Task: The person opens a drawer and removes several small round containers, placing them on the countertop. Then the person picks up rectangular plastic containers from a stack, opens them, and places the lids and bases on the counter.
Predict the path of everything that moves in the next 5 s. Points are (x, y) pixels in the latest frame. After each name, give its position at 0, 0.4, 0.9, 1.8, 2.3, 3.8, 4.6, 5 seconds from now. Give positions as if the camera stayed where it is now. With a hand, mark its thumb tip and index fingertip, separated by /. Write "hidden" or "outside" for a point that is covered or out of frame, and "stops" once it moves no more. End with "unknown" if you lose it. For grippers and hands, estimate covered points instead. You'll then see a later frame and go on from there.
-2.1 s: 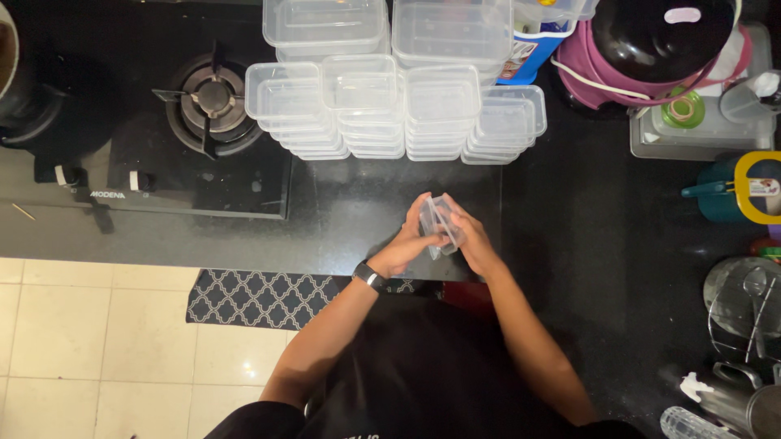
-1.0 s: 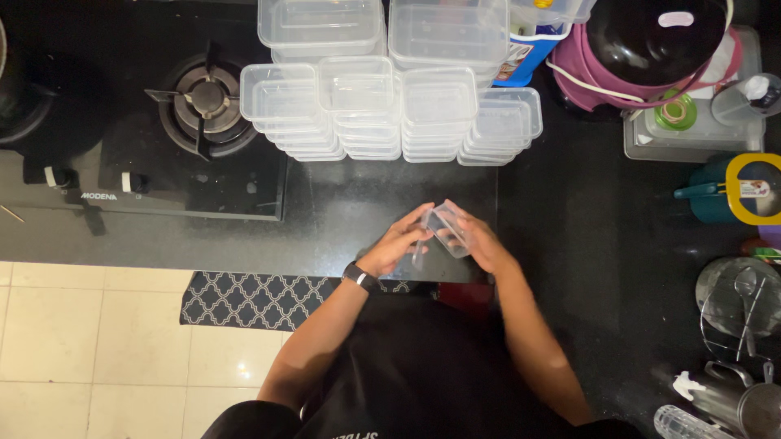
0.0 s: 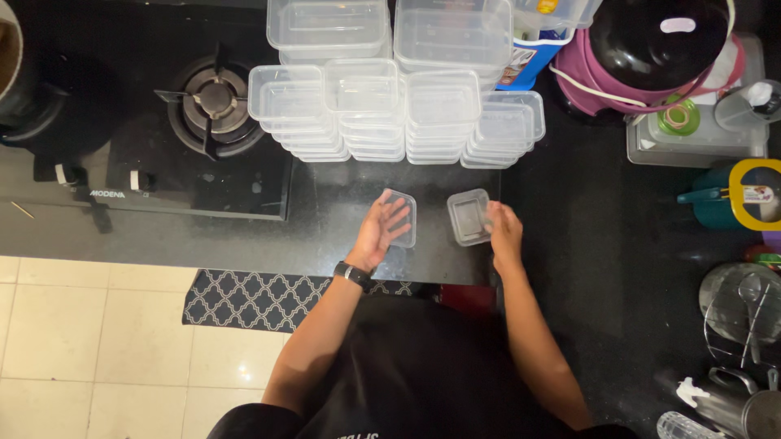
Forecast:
small clear plastic lid: (399, 218) (392, 215) (392, 216) (383, 213) (384, 212) (445, 212) stops
small clear container base: (470, 217) (476, 226) (485, 216) (488, 213) (489, 214) (531, 218) stops
left hand: (383, 202)/(389, 191) (389, 207)/(379, 189) (385, 212)/(364, 185) (408, 239)/(396, 205) (404, 238)/(398, 206) (437, 239)/(452, 230) (434, 234)/(452, 224) (435, 225)/(447, 211)
right hand: (495, 207)/(487, 205) (493, 215)/(490, 201) (497, 208)/(495, 196) (472, 235)/(468, 228) (465, 235)/(467, 220) (503, 227)/(509, 214) (498, 225)/(506, 210) (487, 201)/(489, 191)

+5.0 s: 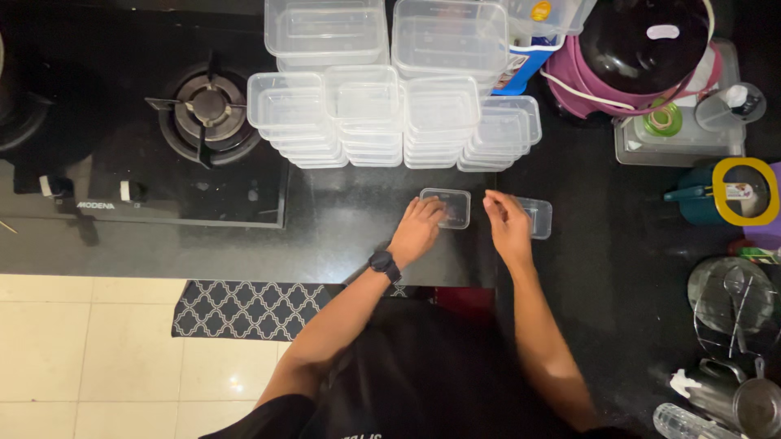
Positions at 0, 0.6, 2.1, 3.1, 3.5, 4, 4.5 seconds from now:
small clear plastic lid: (441, 104) (441, 104) (424, 237) (447, 245) stops
small clear container base: (441, 111) (441, 111) (415, 236) (441, 244) (443, 242) (451, 244) (454, 244)
left hand: (434, 227)/(446, 212) (398, 212)/(407, 203) (426, 246)/(414, 202) (445, 238)/(444, 216) (448, 236)/(444, 215) (449, 235)/(448, 217) (449, 233)/(441, 218)
right hand: (486, 201)/(488, 192) (481, 121)/(468, 143) (439, 227)/(438, 224) (459, 228)/(445, 219) (461, 229)/(449, 217) (470, 230)/(453, 219) (475, 229)/(457, 219)

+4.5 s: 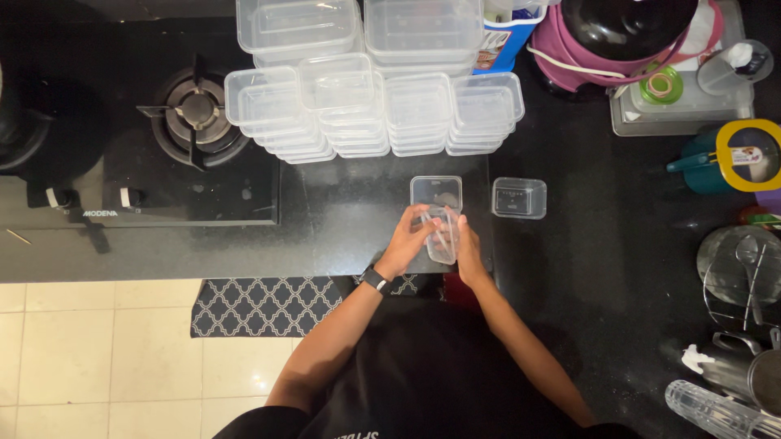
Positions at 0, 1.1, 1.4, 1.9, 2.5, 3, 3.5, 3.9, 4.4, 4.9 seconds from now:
small clear plastic lid: (437, 235) (438, 233) (438, 232) (434, 231) (437, 227) (437, 224) (439, 223) (431, 221) (417, 208) (410, 206)
small clear container base: (442, 234) (444, 232) (442, 231) (440, 231) (445, 229) (449, 226) (450, 225) (452, 222) (454, 223) (445, 227)
left hand: (436, 223)/(430, 208) (431, 224)/(426, 210) (438, 228)/(426, 204) (443, 230)/(419, 208) (450, 236)/(420, 198) (450, 234)/(420, 194) (451, 243)/(421, 200) (449, 242)/(418, 197) (432, 228)/(404, 187) (421, 219)/(401, 187)
right hand: (464, 218)/(446, 209) (468, 215)/(446, 207) (466, 215)/(445, 208) (463, 215)/(445, 210) (470, 215)/(451, 208) (473, 214)/(455, 205) (473, 214)/(455, 206) (479, 214)/(460, 204) (485, 217)/(461, 207) (470, 217)/(469, 209)

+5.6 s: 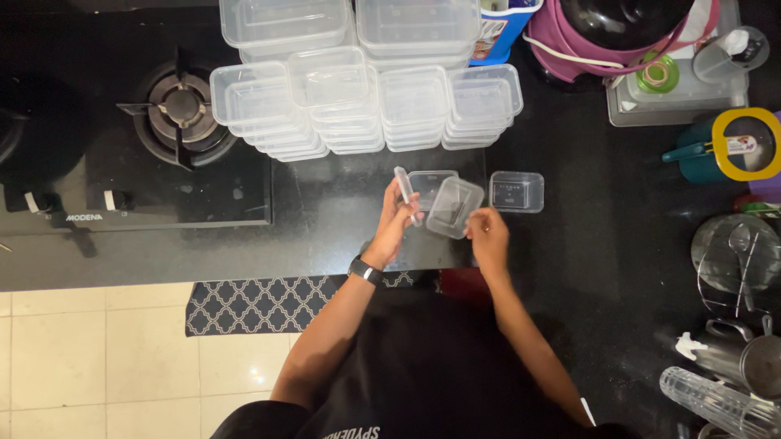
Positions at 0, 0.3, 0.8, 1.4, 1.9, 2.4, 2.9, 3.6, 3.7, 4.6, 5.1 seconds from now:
small clear plastic lid: (408, 196) (407, 197) (411, 196) (425, 211) (447, 193) (426, 184) stops
small clear container base: (454, 207) (509, 188) (520, 193) stops
small clear plastic lid: (328, 77) (328, 77) (328, 77) (328, 77) (328, 77) (328, 77) (328, 77) (328, 77) (328, 77) (350, 219) (369, 217)
small clear container base: (330, 85) (330, 85) (330, 85) (330, 85) (330, 85) (330, 85) (330, 85) (330, 85) (330, 85) (347, 222) (360, 218)
left hand: (412, 203)/(401, 178) (407, 202)/(400, 177) (406, 202)/(410, 179) (407, 207)/(416, 195) (396, 204)/(396, 189) (384, 204)/(386, 193) (368, 205)/(371, 193) (340, 205)/(342, 191) (335, 204)/(337, 190) (352, 208)/(341, 185) (388, 232)/(353, 181)
right hand: (473, 217)/(471, 216) (516, 209)/(515, 208) (537, 210)/(519, 221) (450, 218)/(443, 225) (461, 209)/(459, 213) (452, 205)/(450, 211) (419, 193)/(414, 211) (368, 83)/(365, 120) (362, 84)/(361, 117) (384, 212)/(391, 225) (393, 198)/(393, 200)

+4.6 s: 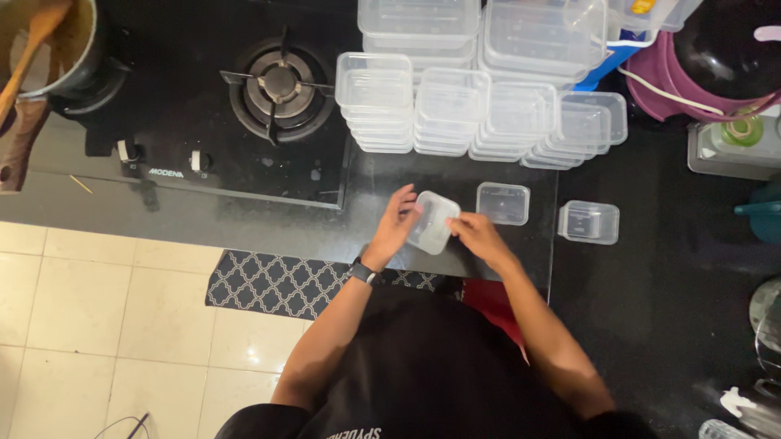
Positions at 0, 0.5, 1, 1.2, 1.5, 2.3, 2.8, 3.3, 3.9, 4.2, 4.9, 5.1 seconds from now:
small clear plastic lid: (432, 222) (452, 223) (479, 236) (485, 238) (489, 240) (496, 236) stops
small clear container base: (430, 224) (444, 223) (473, 234) (480, 237) (487, 239) (496, 236) (500, 234) stops
left hand: (420, 211)/(411, 186) (454, 241)/(426, 185) (476, 230)/(463, 201) (481, 229)/(475, 205) (485, 234)/(480, 211) (486, 230)/(481, 203) (484, 227)/(479, 202) (485, 227)/(481, 205) (486, 226)/(480, 206) (485, 227)/(479, 206) (492, 230)/(481, 208) (492, 231)/(481, 210)
right hand: (450, 221)/(453, 234) (462, 209)/(457, 210) (486, 218)/(472, 204) (488, 218)/(473, 208) (490, 218)/(473, 211) (497, 214)/(480, 208) (502, 212)/(484, 206) (511, 209)/(489, 205) stops

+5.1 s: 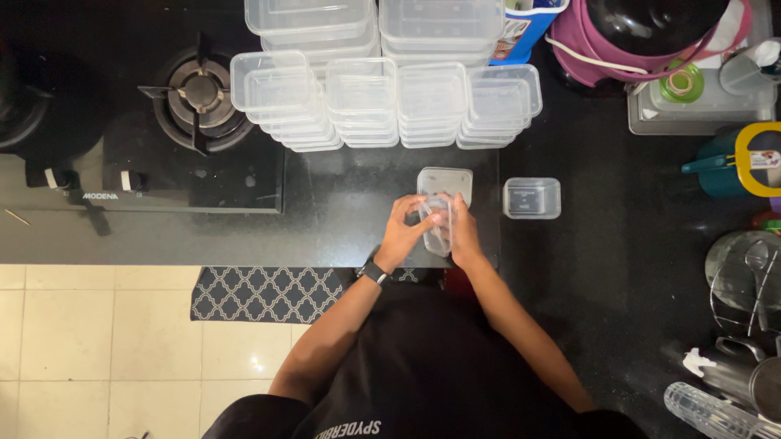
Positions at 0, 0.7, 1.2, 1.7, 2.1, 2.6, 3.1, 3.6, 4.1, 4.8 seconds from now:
small clear plastic lid: (433, 224) (433, 218) (439, 179) (426, 184) (422, 188) (416, 188) (415, 192) (428, 190) (436, 181) (445, 186)
small clear container base: (439, 223) (446, 211) (451, 178) (448, 186) (452, 191) (458, 197) (447, 210) (462, 223) (542, 196) (537, 197)
left hand: (437, 220)/(426, 199) (438, 213)/(423, 178) (459, 220)/(438, 150) (432, 209)/(429, 163) (422, 208)/(423, 174) (414, 212)/(420, 182) (419, 213)/(417, 189) (424, 212)/(422, 190) (426, 186)/(412, 166) (436, 191)/(422, 164)
right hand: (461, 196)/(440, 195) (468, 182)/(447, 179) (480, 146)/(456, 143) (473, 158)/(455, 156) (484, 166)/(462, 167) (488, 168)/(460, 170) (488, 189)/(470, 194) (484, 206)/(484, 208) (567, 213)/(557, 219) (549, 220)/(529, 237)

